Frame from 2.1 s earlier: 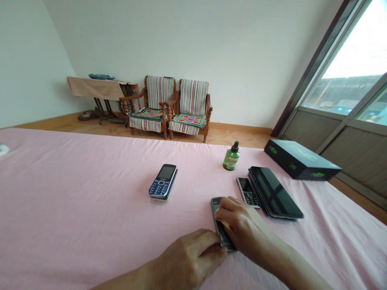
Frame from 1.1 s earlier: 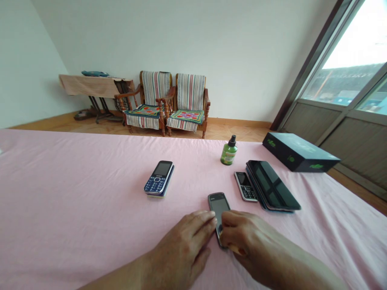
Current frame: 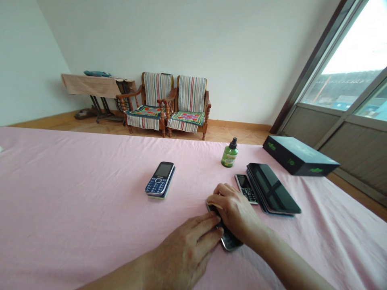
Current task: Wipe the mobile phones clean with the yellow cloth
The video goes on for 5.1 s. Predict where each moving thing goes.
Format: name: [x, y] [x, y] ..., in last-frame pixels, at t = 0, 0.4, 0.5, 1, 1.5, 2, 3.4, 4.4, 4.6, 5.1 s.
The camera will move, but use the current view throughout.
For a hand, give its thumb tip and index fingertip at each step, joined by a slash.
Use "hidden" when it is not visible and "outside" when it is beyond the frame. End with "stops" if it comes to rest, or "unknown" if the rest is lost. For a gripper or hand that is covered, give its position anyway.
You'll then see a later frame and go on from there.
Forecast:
yellow cloth: [215, 205] [216, 206] [217, 206] [218, 206] [225, 204] [231, 201] [267, 239] [257, 240] [254, 240] [245, 256]
left hand: [210, 250]/[228, 232] [210, 250]/[230, 234] [210, 251]/[230, 234] [212, 251]/[231, 234] [210, 252]/[232, 238] stops
right hand: [214, 202]/[209, 210] [223, 199]/[217, 205] [226, 198]/[220, 206] [218, 202]/[210, 208] [229, 197]/[223, 204] [227, 197]/[221, 204] [262, 242]/[252, 260] [254, 240]/[256, 256] [253, 240]/[254, 256] [246, 256]/[242, 273]

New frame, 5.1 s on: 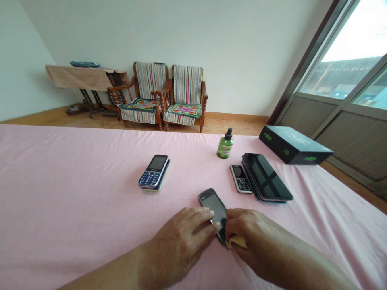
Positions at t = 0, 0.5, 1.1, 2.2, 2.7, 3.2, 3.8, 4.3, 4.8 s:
yellow cloth: [237, 242] [242, 226] [234, 236] [239, 233] [230, 236] [239, 225] [231, 223] [221, 202] [229, 224]
left hand: [210, 238]/[223, 228] [209, 237]/[224, 229] [210, 239]/[223, 230] [205, 234]/[221, 227] stops
right hand: [237, 241]/[234, 258] [235, 228]/[235, 242] [236, 236]/[231, 248] [238, 231]/[235, 246] [230, 236]/[225, 249] [240, 227]/[237, 237] [225, 223]/[220, 232] [218, 199]/[210, 203] [230, 229]/[220, 240]

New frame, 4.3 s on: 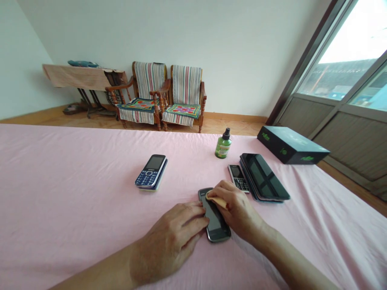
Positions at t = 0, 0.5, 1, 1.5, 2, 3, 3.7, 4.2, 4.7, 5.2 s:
yellow cloth: [218, 201] [226, 224] [240, 224] [226, 238] [230, 244] [239, 235] [225, 200] [231, 205] [244, 213] [218, 197]
left hand: [202, 231]/[217, 224] [202, 232]/[217, 226] [200, 232]/[215, 226] [202, 232]/[215, 228] [202, 235]/[213, 225] [202, 235]/[214, 227] [203, 235]/[216, 228] [201, 234]/[214, 228] [201, 240]/[215, 232] [200, 240]/[218, 230]
right hand: [215, 199]/[207, 203] [227, 229]/[216, 240] [238, 232]/[227, 240] [223, 242]/[216, 254] [231, 244]/[228, 258] [239, 233]/[237, 252] [222, 195]/[218, 205] [228, 203]/[227, 215] [234, 207]/[226, 211] [219, 195]/[214, 199]

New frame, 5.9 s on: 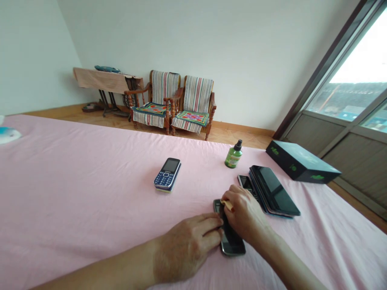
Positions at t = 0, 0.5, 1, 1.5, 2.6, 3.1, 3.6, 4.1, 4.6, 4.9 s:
dark grey touchscreen phone: [228, 230] [228, 232] [228, 230] [226, 232] [223, 227] [227, 225] [219, 216] [219, 207] [218, 209] [215, 210]
yellow cloth: [227, 205] [221, 207] [233, 205] [222, 213] [244, 249] [250, 230] [245, 227] [248, 210] [242, 204] [234, 211]
left hand: [217, 244]/[229, 241] [219, 244]/[230, 239] [221, 264]/[224, 206] [228, 265]/[221, 192] [228, 269]/[220, 192] [226, 266]/[221, 206] [217, 243]/[225, 213] [210, 216]/[215, 218] stops
right hand: [228, 204]/[221, 207] [223, 205]/[217, 213] [229, 203]/[224, 207] [225, 210]/[212, 211] [248, 253]/[234, 261] [231, 215]/[229, 217] [229, 206]/[229, 210] [237, 193]/[234, 195] [237, 200]/[229, 194] [231, 207]/[220, 200]

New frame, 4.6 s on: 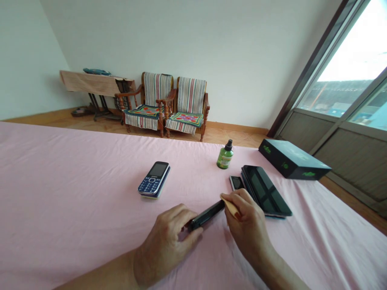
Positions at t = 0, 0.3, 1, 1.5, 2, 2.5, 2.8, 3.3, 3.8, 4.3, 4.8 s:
dark grey touchscreen phone: [207, 215] [203, 217] [204, 214] [209, 207] [199, 217] [189, 219] [194, 217] [188, 219] [187, 220] [197, 219] [198, 214]
yellow cloth: [232, 209] [223, 217] [228, 216] [207, 233] [225, 215] [199, 236] [210, 236] [202, 237] [203, 240] [222, 222] [187, 244]
left hand: [197, 227]/[201, 229] [198, 226]/[201, 228] [199, 225]/[199, 224] [199, 226]/[200, 225] [193, 225]/[191, 224] [188, 228]/[187, 224] [188, 228]/[188, 222] [188, 230]/[189, 224] [188, 230]/[188, 225] [186, 229]/[186, 227] [186, 229]/[189, 225]
right hand: [227, 204]/[219, 198] [220, 212]/[209, 205] [218, 211]/[211, 206] [206, 231]/[192, 223] [216, 210]/[210, 209] [204, 229]/[190, 226] [208, 226]/[197, 227] [201, 226]/[191, 227] [204, 227]/[191, 226] [219, 213]/[212, 215] [195, 231]/[177, 223]

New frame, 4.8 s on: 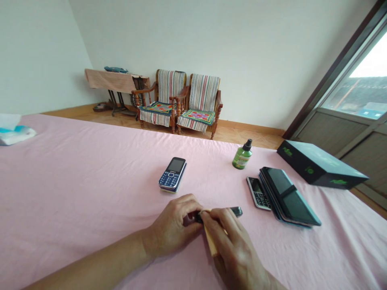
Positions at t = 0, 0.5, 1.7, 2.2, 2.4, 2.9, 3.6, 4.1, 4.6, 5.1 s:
dark grey touchscreen phone: [218, 212] [220, 213] [215, 213] [212, 216] [212, 216] [215, 211] [216, 211] [215, 208] [216, 204] [214, 208]
yellow cloth: [210, 239] [204, 243] [222, 243] [219, 239] [230, 228] [244, 221] [244, 225] [241, 226] [235, 235] [232, 237]
left hand: [206, 225]/[209, 221] [201, 223]/[207, 224] [206, 227]/[207, 223] [206, 229]/[206, 225] [206, 228]/[204, 223] [204, 223]/[204, 220] [202, 224]/[203, 221] [202, 216]/[200, 216] [203, 212]/[201, 211] [204, 213]/[208, 202]
right hand: [218, 228]/[200, 218] [209, 238]/[194, 219] [225, 230]/[207, 218] [223, 228]/[207, 215] [232, 224]/[218, 209] [236, 205]/[232, 206] [235, 201]/[234, 205] [233, 204]/[230, 204] [231, 208]/[225, 203] [229, 208]/[222, 201]

